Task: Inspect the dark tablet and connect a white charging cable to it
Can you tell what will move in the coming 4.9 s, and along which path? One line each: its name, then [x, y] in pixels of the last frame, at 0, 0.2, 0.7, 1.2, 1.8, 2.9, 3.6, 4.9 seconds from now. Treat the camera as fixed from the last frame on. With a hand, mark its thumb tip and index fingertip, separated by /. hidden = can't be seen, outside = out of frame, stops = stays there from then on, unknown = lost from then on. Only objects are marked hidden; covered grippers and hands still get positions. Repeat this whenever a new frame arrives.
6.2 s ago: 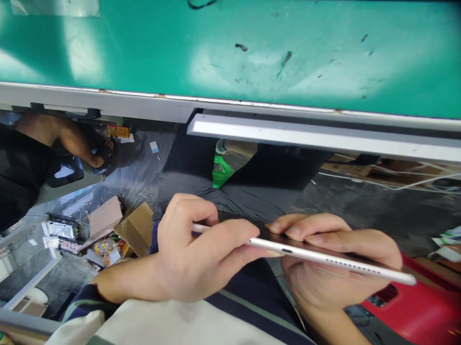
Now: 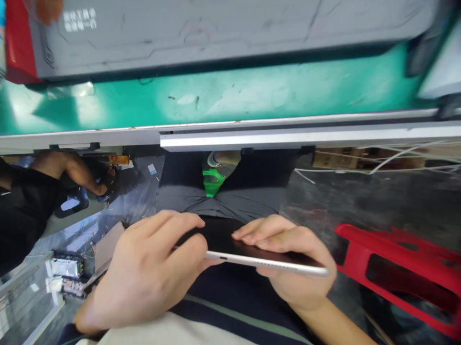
tablet with black screen and rose-gold back: [234, 249] [239, 265] [285, 229] [290, 215] [295, 225] [347, 281] [384, 305] [447, 317]
left hand: [217, 253]/[207, 247] [211, 260]/[201, 271] [134, 252]/[142, 213] [132, 232]/[140, 198] [124, 236]/[138, 202] [146, 291]/[152, 226] [181, 326]/[170, 234] unknown
right hand: [248, 262]/[261, 249] [247, 275]/[266, 275] [413, 268]/[429, 209] [396, 266]/[417, 187] [414, 287]/[437, 194] outside outside unknown

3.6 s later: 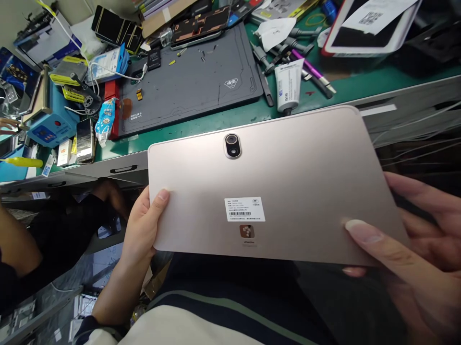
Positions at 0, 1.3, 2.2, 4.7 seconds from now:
tablet with black screen and rose-gold back: [258, 188] [275, 183] [251, 182] [288, 153]
left hand: [170, 185]/[173, 182] [178, 178]/[181, 173] [185, 171]/[178, 166] [201, 121]/[199, 126]

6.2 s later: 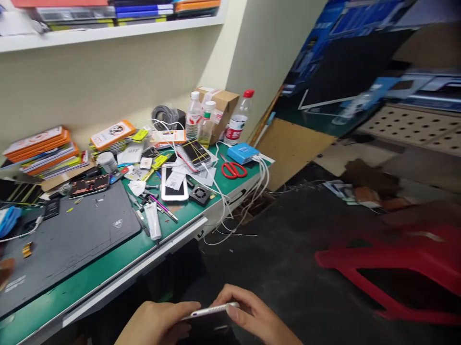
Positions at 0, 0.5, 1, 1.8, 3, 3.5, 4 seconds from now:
tablet with black screen and rose-gold back: [210, 324] [216, 321] [221, 318] [227, 309] hidden [223, 292] [213, 293]
white charging cable: [258, 195] [255, 193] [255, 207] [253, 225] [260, 212] [268, 214] [267, 212]
right hand: [227, 305]/[217, 314] [250, 181]/[253, 179] [238, 218]/[237, 219] [248, 247]/[254, 267] [210, 272]/[208, 261] [216, 267]/[215, 265] [210, 264]/[210, 263]

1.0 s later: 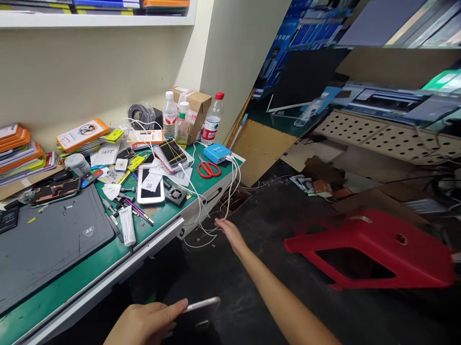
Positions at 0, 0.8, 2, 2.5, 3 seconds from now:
tablet with black screen and rose-gold back: [194, 322] [200, 311] hidden [198, 294] [189, 296]
white charging cable: [228, 206] [215, 228] [226, 213] [231, 215] [231, 213]
left hand: [165, 323]/[189, 301] [186, 318]/[187, 315] unknown
right hand: [214, 218]/[214, 218] [216, 248]/[223, 267] [186, 275]/[184, 264] [191, 269]/[191, 267] [186, 267]/[186, 266]

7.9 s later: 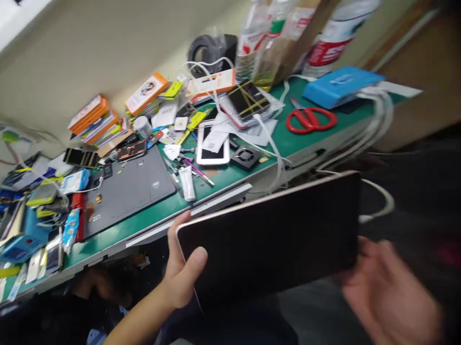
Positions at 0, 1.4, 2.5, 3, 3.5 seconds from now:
tablet with black screen and rose-gold back: [272, 241] [231, 233] [226, 243] [224, 236] [225, 252]
white charging cable: [382, 192] [320, 176] stops
left hand: [199, 250]/[187, 219] [162, 208]/[160, 205] [160, 213]/[153, 207] [156, 212]/[153, 209] [162, 218]/[153, 203]
right hand: [367, 235]/[333, 231] [316, 207]/[298, 208] [315, 203]/[302, 213] [307, 205]/[297, 218] [315, 209]/[305, 219]

